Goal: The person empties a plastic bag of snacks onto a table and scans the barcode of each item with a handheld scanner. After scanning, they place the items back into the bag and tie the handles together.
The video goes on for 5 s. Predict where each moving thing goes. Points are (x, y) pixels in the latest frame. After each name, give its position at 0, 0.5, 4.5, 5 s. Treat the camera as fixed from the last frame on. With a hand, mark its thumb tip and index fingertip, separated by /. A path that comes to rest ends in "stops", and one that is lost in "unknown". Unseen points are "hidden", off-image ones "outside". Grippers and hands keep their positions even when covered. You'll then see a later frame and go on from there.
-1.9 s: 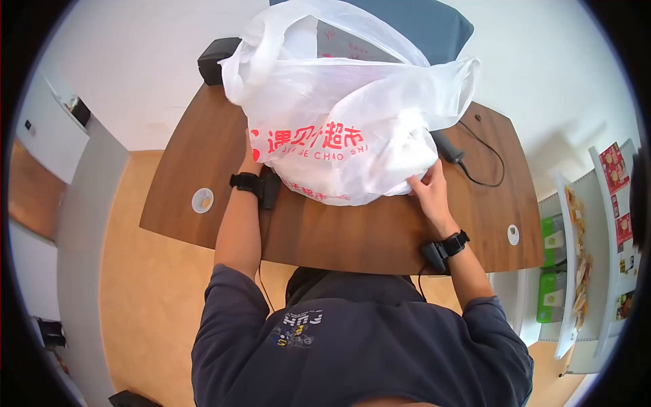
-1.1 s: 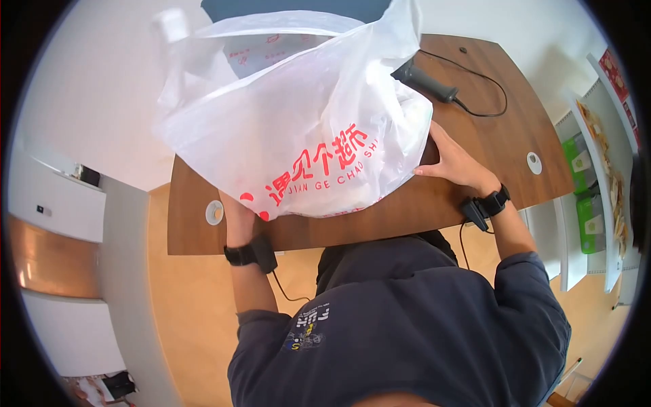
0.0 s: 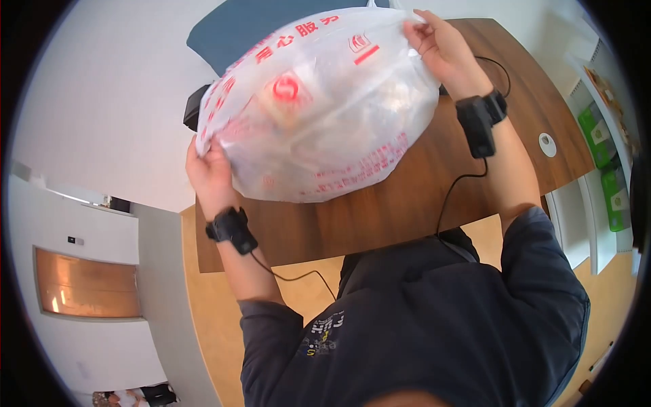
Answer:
left hand: (214, 135)/(205, 125) (229, 176)/(212, 175) unknown
right hand: (414, 13)/(407, 11) (423, 93)/(424, 79) unknown

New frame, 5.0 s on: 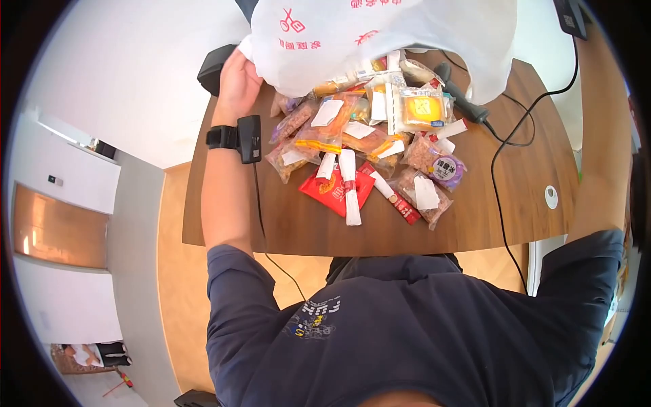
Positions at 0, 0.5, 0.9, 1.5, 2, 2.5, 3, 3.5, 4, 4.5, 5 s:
white plastic bag with red print: hidden (231, 55) (183, 195) (177, 235) (173, 213) (207, 224) (202, 198) (203, 190) (190, 191) (186, 203) (200, 198)

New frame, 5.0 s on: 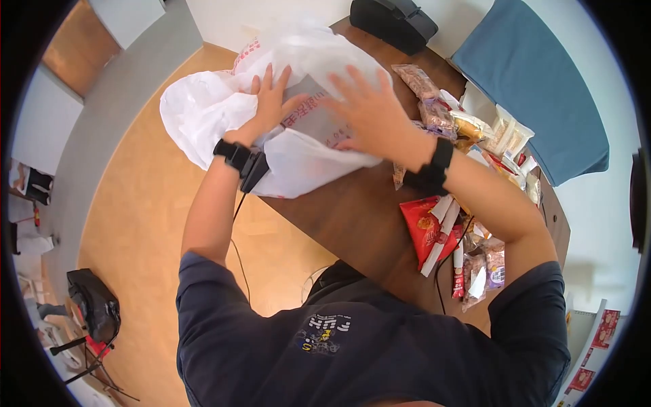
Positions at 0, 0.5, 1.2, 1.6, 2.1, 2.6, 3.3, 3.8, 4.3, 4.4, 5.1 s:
white plastic bag with red print: (280, 117) (293, 114) (312, 137) (321, 103) (313, 106) (325, 107) (438, 147) (367, 111) (325, 96) (346, 101) (286, 73)
left hand: (301, 96)/(290, 66) (310, 109)/(307, 91) (314, 64)/(311, 31) (338, 112)/(359, 77) (276, 173)/(316, 146) (305, 172)/(324, 140) (463, 174)/(475, 146) (351, 84)/(320, 56) (334, 33)/(328, 51) outside/(360, 17) (382, 73)/(382, 59)
right hand: (346, 135)/(331, 97) (370, 117)/(372, 93) (366, 195)/(344, 180) (361, 120)/(351, 82) (383, 115)/(376, 78) (364, 219)/(349, 189) (545, 283)/(553, 266) (529, 276)/(535, 262) (523, 272)/(527, 263) (522, 271)/(525, 262) (517, 276)/(522, 266)

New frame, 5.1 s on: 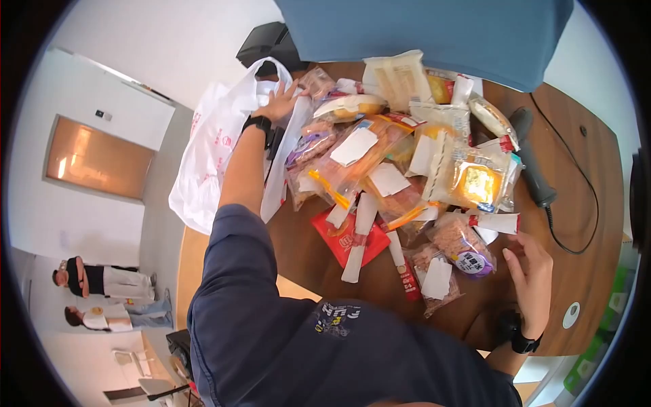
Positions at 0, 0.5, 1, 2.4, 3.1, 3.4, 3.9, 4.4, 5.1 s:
dark handheld barcode scanner: (530, 158) (530, 158) (530, 158) (530, 158) (592, 179) (476, 212) (470, 214) (486, 211) (468, 211)
cream-colored wafer packet: (398, 80) (398, 80) (398, 80) (379, 147) (390, 135) (401, 139) (416, 153) (252, 107) (248, 153)
left hand: (300, 99)/(299, 85) (283, 91)/(282, 81) (339, 132)/(329, 97) (315, 138)/(339, 132) (343, 143)/(361, 139) (364, 154)/(375, 148) (373, 161)/(385, 153) (231, 146)/(241, 129) (365, 184)/(338, 145)
right hand: (508, 254)/(514, 236) (505, 255)/(510, 238) (501, 254)/(504, 238) (533, 198)/(547, 177) (571, 199)/(576, 189) (477, 253)/(494, 226) (469, 256)/(487, 229) (471, 252)/(487, 227) (466, 255)/(480, 228)

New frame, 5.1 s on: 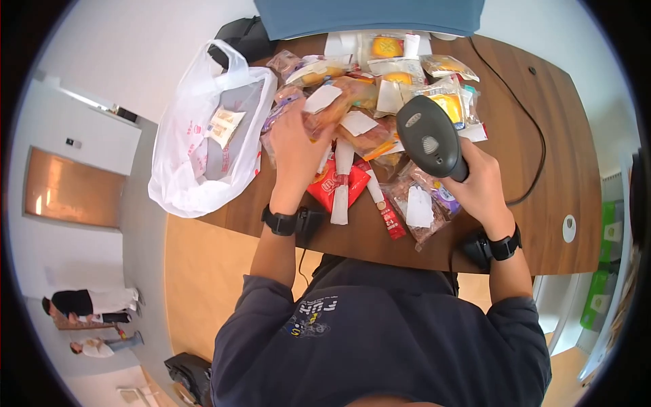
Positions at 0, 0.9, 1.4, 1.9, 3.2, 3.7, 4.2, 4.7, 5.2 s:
dark handheld barcode scanner: (434, 140) (450, 136) (437, 147) (433, 147) (417, 178) (416, 177) (412, 176) stops
clear snack pouch with orange edges: (325, 105) (352, 82) (222, 109) (242, 102) (242, 102) hidden hidden hidden hidden
clear packet of reddish-brown cereal cake: hidden hidden (303, 131) (315, 129) (385, 117) (232, 91) (238, 102) stops
clear packet of yellow cereal cake: (283, 144) (283, 144) (283, 144) (283, 144) (283, 144) (283, 144) (293, 139) (308, 118) (362, 125)
left hand: (335, 134)/(306, 101) (317, 119)/(316, 121) (202, 114)/(188, 119) (323, 144)/(306, 108) (352, 108)/(374, 101) (212, 106)/(223, 78) (300, 134)/(286, 114) (283, 110)/(299, 96) (327, 101)/(365, 98)
right hand: (441, 172)/(447, 141) (450, 166)/(463, 135) (439, 177)/(448, 144) (439, 180)/(445, 144) (431, 193)/(434, 165) (429, 193)/(431, 167) stops

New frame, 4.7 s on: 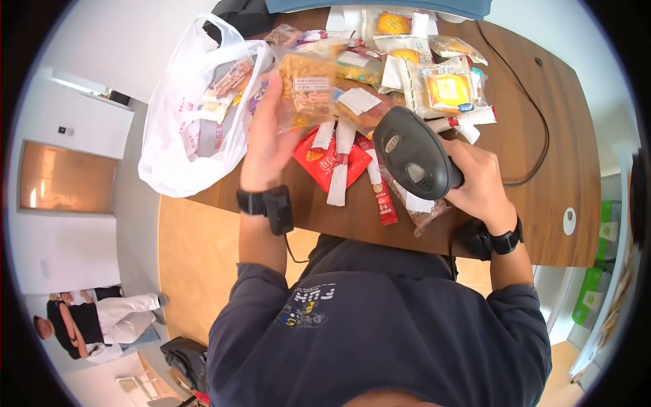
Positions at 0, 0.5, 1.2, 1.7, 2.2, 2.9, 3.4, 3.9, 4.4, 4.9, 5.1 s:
clear packet of yellow cereal cake: (307, 90) (366, 100) (357, 100) (252, 63) (224, 97) (200, 131) stops
red stick sachet with white label: (324, 134) (324, 134) (324, 134) (324, 134) (324, 134) (287, 102) (362, 93) (283, 62) (229, 108) stops
clear snack pouch with orange edges: (361, 106) (361, 106) (361, 106) (361, 106) (361, 106) (361, 106) (361, 106) (361, 106) (361, 106) (357, 122) (358, 123)
left hand: (281, 80)/(298, 66) (329, 72)/(369, 73) (352, 84)/(342, 76) (232, 73)/(223, 76) (194, 117)/(197, 111) (280, 119)/(275, 98) (341, 110)/(349, 87) (278, 86)/(279, 73) (273, 103)/(278, 95) (337, 96)/(345, 105) (331, 99)/(341, 105)

